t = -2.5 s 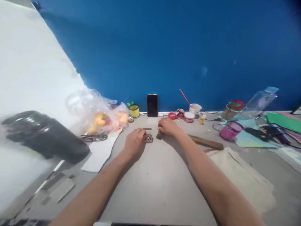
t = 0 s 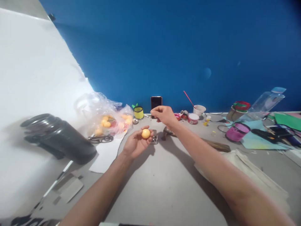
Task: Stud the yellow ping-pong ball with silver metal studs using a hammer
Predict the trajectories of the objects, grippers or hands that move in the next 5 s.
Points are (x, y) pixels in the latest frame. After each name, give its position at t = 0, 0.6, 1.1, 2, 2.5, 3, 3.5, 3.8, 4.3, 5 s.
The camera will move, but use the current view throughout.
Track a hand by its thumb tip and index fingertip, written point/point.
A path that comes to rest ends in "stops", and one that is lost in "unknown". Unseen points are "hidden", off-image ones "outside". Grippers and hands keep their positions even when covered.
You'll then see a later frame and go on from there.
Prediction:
yellow ping-pong ball: (146, 134) (202, 179) (179, 159) (149, 134) (150, 136) (150, 136) (150, 138) (151, 137) (152, 137) (147, 133)
claw hammer with wooden handle: (196, 139) (196, 139) (196, 139) (196, 139) (196, 139) (196, 139) (196, 139) (196, 139) (196, 139) (190, 128)
cream canvas bag: (249, 185) (242, 188) (231, 180) (217, 180) stops
silver metal stud: (151, 114) (169, 97) (165, 110) (159, 132) (155, 134) (154, 136) (153, 137) (154, 138) (154, 138) (148, 132)
left hand: (145, 131)/(148, 127) (205, 188)/(218, 185) (196, 184)/(200, 183) (151, 136)/(152, 129) (154, 137)/(152, 131) (155, 138)/(153, 132) (155, 140)/(154, 133) (157, 139)/(156, 132) (158, 138)/(156, 132) (153, 135)/(149, 131)
right hand: (151, 113)/(152, 114) (165, 95)/(170, 99) (175, 114)/(178, 117) (160, 131)/(160, 133) (153, 134)/(154, 135) (153, 137)/(154, 136) (152, 137)/(154, 138) (153, 133)/(156, 134) (157, 125)/(161, 132) (167, 123)/(171, 120)

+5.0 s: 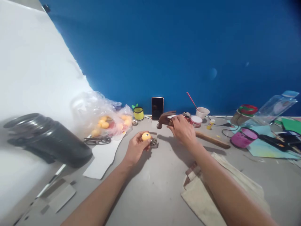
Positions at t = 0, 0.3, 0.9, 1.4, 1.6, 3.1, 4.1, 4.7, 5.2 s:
yellow ping-pong ball: (146, 137) (146, 138) (147, 138) (141, 135) (140, 135) hidden (142, 136) (144, 141) (146, 141)
claw hammer with wooden handle: (193, 132) (183, 134) (184, 133) (194, 138) (196, 142) (195, 147) stops
silver metal stud: (148, 136) (146, 135) (144, 134) (142, 133) (141, 135) hidden hidden hidden (144, 142)
left hand: (153, 139)/(149, 134) (154, 140)/(151, 139) (153, 140)/(150, 137) (147, 136)/(142, 132) (146, 138)/(141, 132) (151, 143)/(154, 148) (147, 135)/(149, 138) (152, 133)/(151, 136) (149, 133)/(150, 135)
right hand: (168, 126)/(172, 123) (159, 129)/(161, 127) (160, 129)/(162, 124) (169, 124)/(171, 121) (172, 128)/(175, 125) (171, 133)/(174, 131) (170, 133)/(172, 129) (151, 138)/(149, 135) (151, 135)/(153, 137)

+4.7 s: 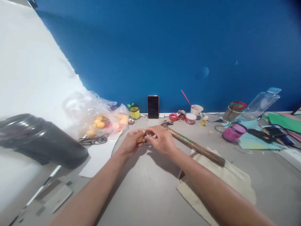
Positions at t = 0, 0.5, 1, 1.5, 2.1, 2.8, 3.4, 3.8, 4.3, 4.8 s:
yellow ping-pong ball: (140, 139) (142, 139) (139, 143) (136, 145) (137, 145) (136, 146) (136, 146) (135, 147) (137, 141) (136, 137)
claw hammer with wooden handle: (189, 143) (189, 143) (189, 143) (189, 143) (189, 143) (189, 143) (189, 143) (189, 143) (187, 142) (178, 128)
silver metal stud: hidden (140, 140) (139, 140) (137, 143) (138, 146) (136, 147) (135, 148) (135, 148) (138, 141) (137, 136)
silver metal stud: (145, 132) (146, 133) (143, 140) (140, 143) (140, 144) (139, 146) (138, 145) (138, 146) (140, 140) (139, 134)
left hand: (148, 131)/(146, 134) (145, 130)/(146, 132) (137, 132)/(144, 139) (133, 132)/(140, 143) (136, 138)/(140, 145) (137, 137)/(140, 146) (135, 138)/(138, 146) (136, 138)/(138, 147) (143, 143)/(142, 138) (140, 140)/(139, 132)
right hand: (147, 136)/(144, 133) (147, 132)/(149, 134) (140, 141)/(143, 141) (137, 144)/(142, 145) (138, 144)/(142, 147) (138, 146)/(142, 149) (138, 146)/(140, 150) (136, 145)/(140, 148) (167, 134)/(172, 132) (162, 122)/(165, 117)

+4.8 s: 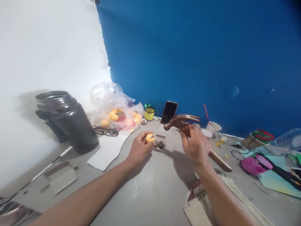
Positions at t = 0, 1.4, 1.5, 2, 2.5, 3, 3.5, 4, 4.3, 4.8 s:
yellow ping-pong ball: (150, 139) (153, 138) (153, 140) (149, 140) (148, 141) (148, 141) (149, 142) (150, 145) (151, 146) (148, 144)
claw hammer with wooden handle: (200, 142) (200, 145) (199, 151) (201, 158) stops
left hand: (154, 143)/(153, 135) (158, 143)/(158, 134) (156, 140)/(158, 135) (152, 138)/(153, 137) (153, 137)/(152, 138) (152, 136)/(152, 138) (153, 136)/(153, 140) (158, 145)/(158, 145) (159, 144)/(158, 149) (157, 143)/(158, 147)
right hand: (181, 130)/(185, 127) (178, 132)/(178, 128) (180, 134)/(181, 128) (181, 140)/(180, 139) (160, 143)/(159, 144) (159, 144)/(157, 145) (158, 141)/(159, 143) (160, 136)/(160, 139) (158, 138)/(158, 141) (160, 138)/(158, 141)

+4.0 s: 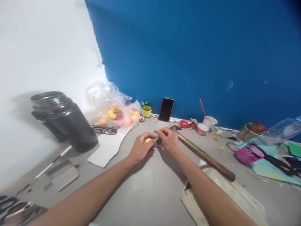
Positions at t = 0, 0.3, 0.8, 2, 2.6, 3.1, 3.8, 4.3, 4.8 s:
silver metal stud: (157, 136) (155, 136) (156, 136) (155, 139) (154, 141) (154, 141) stops
left hand: (156, 141)/(156, 140) (157, 140)/(156, 145) (155, 139)/(155, 143) (157, 144)/(157, 139) (153, 146)/(155, 144) (151, 145)/(154, 144) (150, 145)/(153, 144) (151, 145)/(152, 145) (153, 145)/(153, 142)
right hand: (158, 132)/(158, 135) (155, 134)/(155, 137) (158, 134)/(156, 137) (155, 140)/(155, 140) (154, 141)/(156, 144) (153, 140)/(155, 144) (152, 141)/(155, 145) (150, 142)/(154, 144) (159, 135)/(161, 140)

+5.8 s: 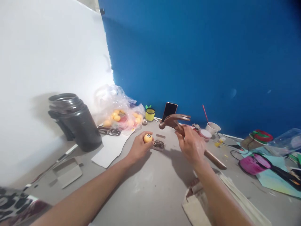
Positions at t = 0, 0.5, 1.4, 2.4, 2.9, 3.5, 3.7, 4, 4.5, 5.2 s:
yellow ping-pong ball: (148, 139) (147, 139) (146, 137) hidden hidden (152, 142) (150, 139) (151, 141) (157, 138) (152, 137)
claw hammer with wooden handle: (194, 140) (185, 145) (197, 155) (196, 153) stops
silver metal stud: hidden hidden hidden hidden hidden (160, 136) (159, 139) (160, 140) (165, 139) (165, 143)
left hand: (152, 143)/(153, 135) (153, 140)/(154, 136) (150, 136)/(152, 136) (159, 142)/(161, 146) (161, 142)/(163, 146) (161, 137)/(159, 137) (160, 140)/(159, 140) (160, 139)/(158, 141) (157, 135)/(159, 134) (157, 140)/(154, 135)
right hand: (177, 132)/(180, 129) (169, 136)/(170, 138) (178, 140)/(179, 139) (177, 140)/(178, 138) (177, 140)/(178, 138) (171, 136)/(168, 135) (160, 140)/(160, 140) (162, 140)/(161, 142) (164, 137)/(164, 139) (167, 142)/(166, 145)

